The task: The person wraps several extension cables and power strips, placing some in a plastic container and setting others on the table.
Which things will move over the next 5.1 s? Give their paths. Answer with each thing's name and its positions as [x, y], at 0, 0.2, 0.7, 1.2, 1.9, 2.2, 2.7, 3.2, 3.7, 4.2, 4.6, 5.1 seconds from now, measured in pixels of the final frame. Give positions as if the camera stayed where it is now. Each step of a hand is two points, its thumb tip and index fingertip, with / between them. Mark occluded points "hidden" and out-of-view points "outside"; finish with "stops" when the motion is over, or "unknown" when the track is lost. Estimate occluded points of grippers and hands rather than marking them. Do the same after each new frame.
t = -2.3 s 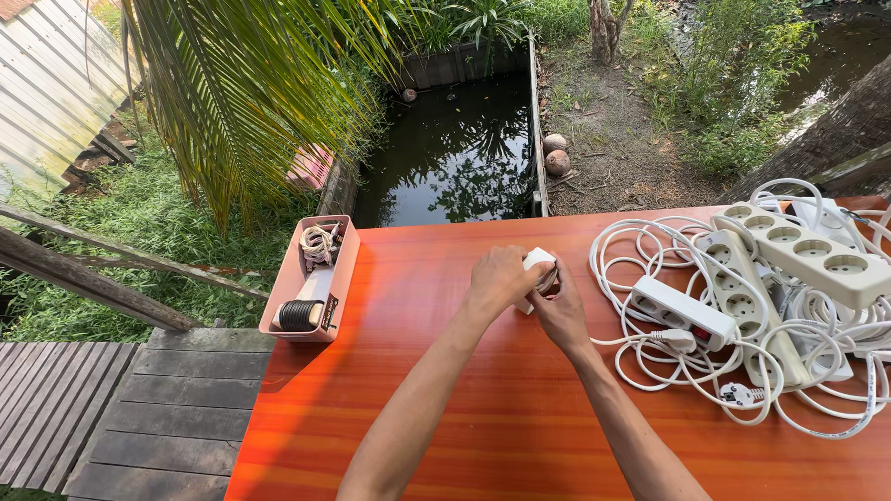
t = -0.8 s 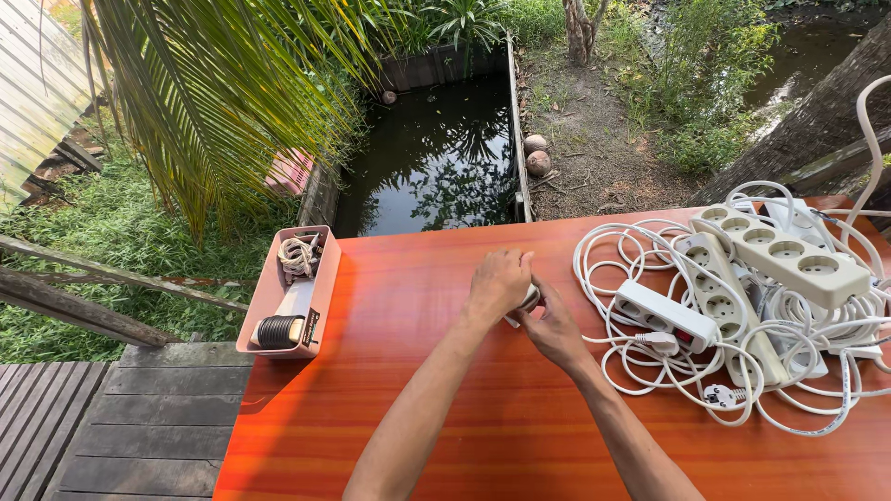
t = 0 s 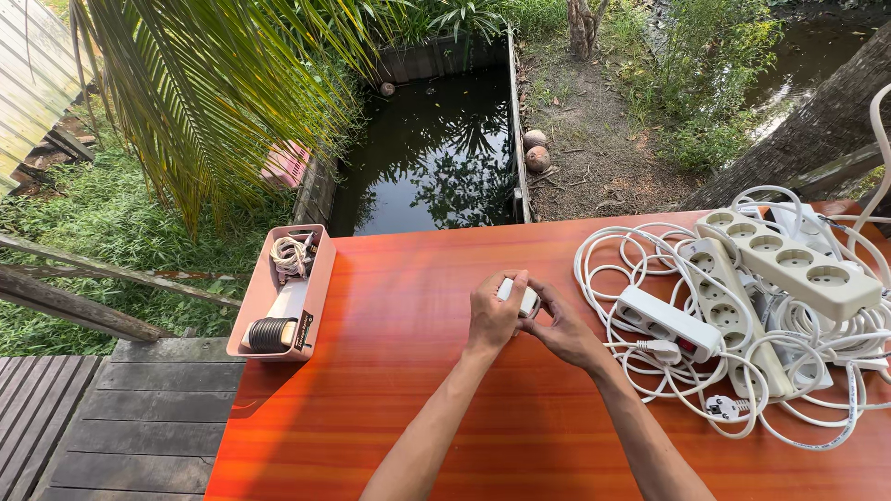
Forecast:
white power strip with wrapped cord: [521, 299] [522, 300] [524, 301] [527, 307] [532, 303] [530, 300] [523, 303] [522, 298] [522, 297] [501, 295] [532, 283] [546, 288]
left hand: [525, 274]/[526, 280] [521, 273]/[522, 278] [522, 276]/[520, 286] [522, 278]/[514, 284] [525, 330]/[523, 280] [520, 333]/[519, 285] [520, 322]/[534, 272] [526, 315]/[523, 275] [528, 309]/[526, 267] [512, 294]/[484, 270] [514, 271]/[506, 268] [501, 277]/[513, 267]
right hand: [515, 325]/[520, 280] [521, 327]/[528, 277] [520, 324]/[521, 283] [520, 327]/[526, 284] [530, 324]/[524, 287] [530, 318]/[526, 284] [530, 315]/[529, 279] [527, 312]/[528, 274] [539, 305]/[542, 292] [518, 313]/[511, 294] [523, 312]/[522, 283] [517, 325]/[530, 283]

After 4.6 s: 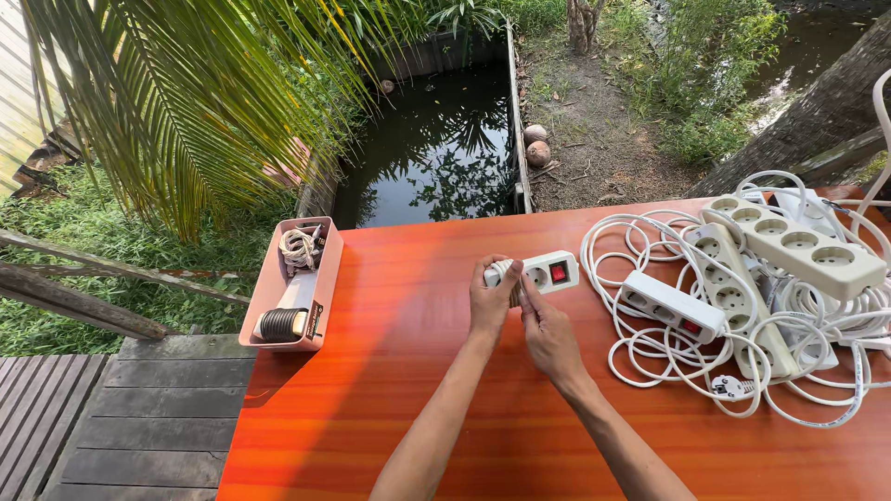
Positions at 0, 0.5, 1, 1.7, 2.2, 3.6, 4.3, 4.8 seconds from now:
white power strip with wrapped cord: [533, 274] [547, 278] [535, 268] [548, 281] [552, 294] [537, 299] [541, 299] [554, 322]
left hand: [515, 262]/[507, 260] [503, 268]/[514, 258] [500, 262]/[505, 265] [511, 263]/[541, 277] [521, 270]/[536, 293] [540, 302]/[532, 294] [539, 321]/[546, 298] [538, 300]/[527, 275]
right hand: [525, 303]/[524, 274] [519, 314]/[531, 273] [518, 319]/[528, 279] [522, 329]/[526, 291] [528, 325]/[534, 295] [538, 329]/[530, 282] [548, 320]/[545, 273] [550, 306]/[554, 282]

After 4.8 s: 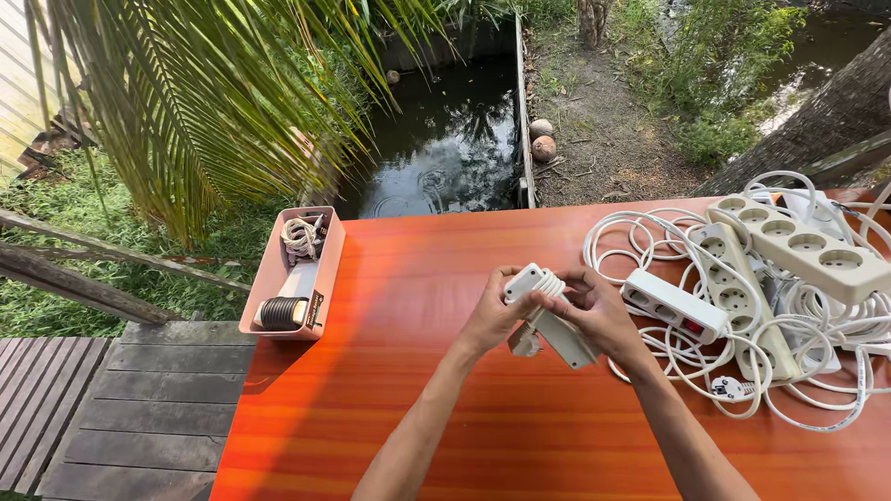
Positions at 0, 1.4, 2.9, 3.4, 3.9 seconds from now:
white power strip with wrapped cord: [551, 316] [529, 333] [521, 307] [420, 282] [346, 316]
left hand: [536, 294]/[525, 270] [489, 297]/[496, 291] [504, 288]/[483, 277] [442, 321]/[385, 267] [320, 305]/[358, 296]
right hand: [547, 300]/[552, 276] [544, 307]/[547, 281] [518, 293]/[543, 261] [426, 284]/[451, 239] [389, 280]/[387, 242]

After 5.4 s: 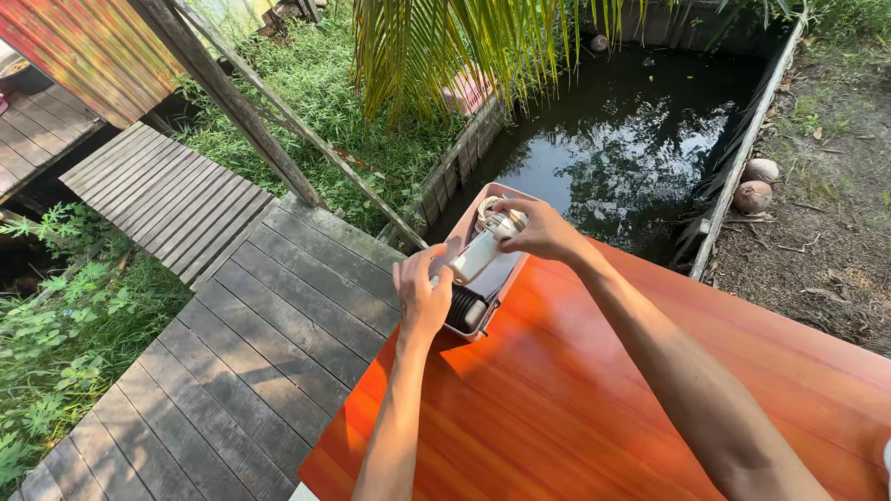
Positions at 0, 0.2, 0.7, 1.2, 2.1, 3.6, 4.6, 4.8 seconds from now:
white power strip with wrapped cord: [483, 249] [476, 246] [474, 245] [499, 268] [671, 369] [708, 388] [766, 433] [769, 439]
pink plastic container: [486, 273] [480, 266] [478, 264] [505, 285] [658, 385] [664, 380] stops
left hand: [446, 267]/[443, 251] [457, 277]/[436, 240] [486, 304]/[434, 242] [513, 331]/[464, 273] [649, 402]/[595, 343] [652, 344]/[666, 291] [766, 447]/[759, 373] [770, 456]/[764, 376]
right hand: [501, 250]/[495, 211] [497, 244]/[491, 206] [495, 243]/[488, 214] [521, 264]/[506, 225] [693, 370]/[663, 321] [730, 394]/[709, 335] [755, 426]/[760, 349] [757, 435]/[769, 350]

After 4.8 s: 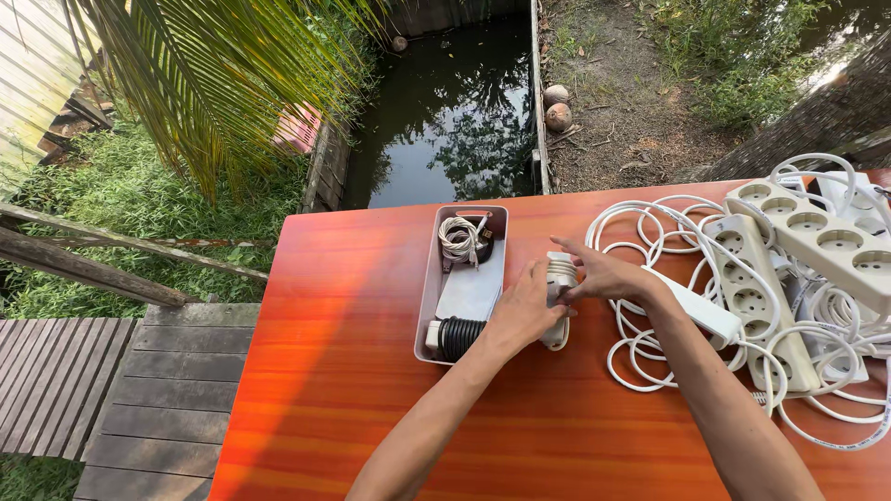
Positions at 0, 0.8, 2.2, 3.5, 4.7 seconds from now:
bundle of coiled white and black cables: [464, 239] [466, 241] [460, 238] [447, 241] [447, 226]
left hand: [570, 311]/[544, 257] [453, 263]/[455, 257] [459, 252]/[444, 239] [450, 250]/[442, 243] [440, 234]/[436, 233]
right hand: [568, 302]/[553, 237] [505, 233]/[506, 222] [491, 245]/[493, 232] [493, 248]/[493, 250] [505, 214]/[497, 200]

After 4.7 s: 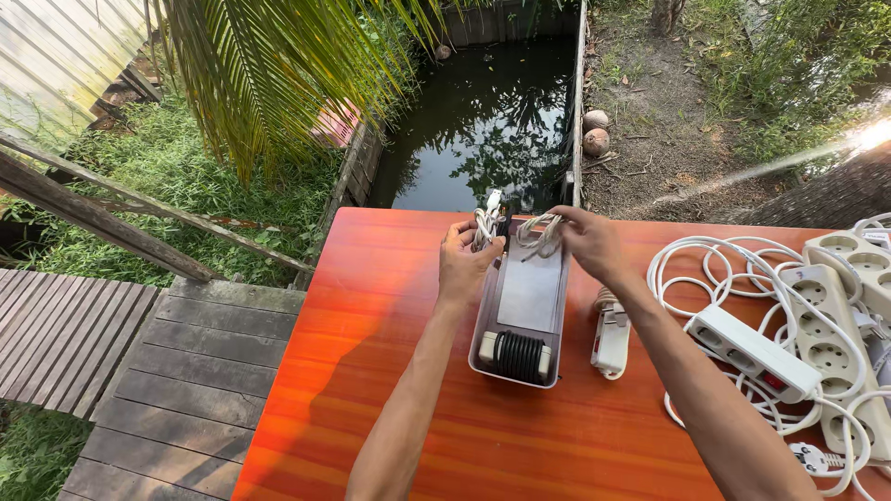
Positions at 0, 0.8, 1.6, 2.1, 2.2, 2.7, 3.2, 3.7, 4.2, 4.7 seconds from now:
white power strip with wrapped cord: [611, 334] [611, 334] [611, 334] [611, 334] [611, 334] [611, 334] [619, 327] [586, 278] [506, 284] [507, 285]
bundle of coiled white and black cables: [512, 232] [655, 256] [629, 241] [617, 259] [620, 256] [624, 263] stops
left hand: [501, 240]/[495, 239] [664, 268]/[659, 259] [625, 246]/[595, 229] [605, 267]/[573, 231] [608, 269]/[575, 229] [608, 266]/[575, 234] [609, 296]/[620, 300] [562, 233]/[569, 247] [488, 246]/[501, 265] [502, 272]/[497, 239]
right hand: [564, 227]/[556, 212] [677, 251]/[677, 237] [634, 241]/[630, 227] [615, 264]/[637, 251] [620, 260]/[648, 237] [650, 298]/[656, 266] [629, 318]/[630, 282] [600, 269]/[602, 229] [515, 270]/[521, 241] [524, 278]/[524, 248]

